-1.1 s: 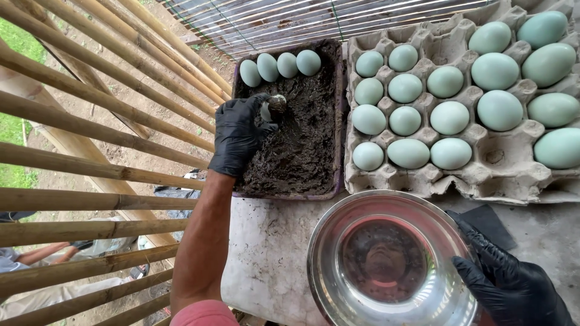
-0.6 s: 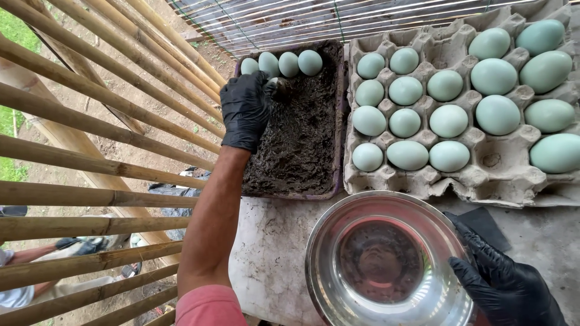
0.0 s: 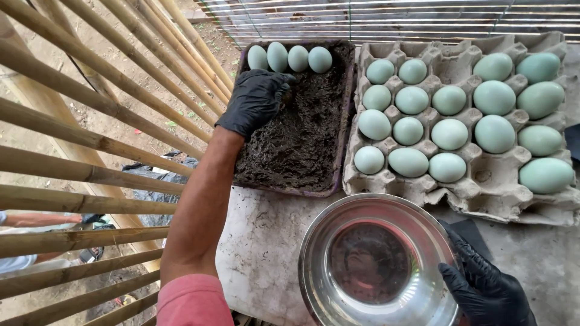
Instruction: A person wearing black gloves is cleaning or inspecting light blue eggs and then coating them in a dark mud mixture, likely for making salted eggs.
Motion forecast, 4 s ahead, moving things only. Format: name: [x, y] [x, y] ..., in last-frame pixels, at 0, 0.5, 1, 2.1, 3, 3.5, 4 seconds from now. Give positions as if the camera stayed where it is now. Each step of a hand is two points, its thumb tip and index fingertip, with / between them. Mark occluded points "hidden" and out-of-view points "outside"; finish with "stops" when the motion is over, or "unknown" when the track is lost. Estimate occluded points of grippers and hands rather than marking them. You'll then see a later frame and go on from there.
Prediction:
mud-coated light blue egg: [284, 94] [276, 103] [269, 112] [275, 129] [289, 122] [303, 140] [280, 120]
left hand: [288, 89]/[293, 81] [280, 95]/[285, 81] [266, 106]/[268, 87] [265, 111]/[270, 110] [290, 114]/[295, 115] [312, 132]/[300, 124] [285, 101]/[266, 88]

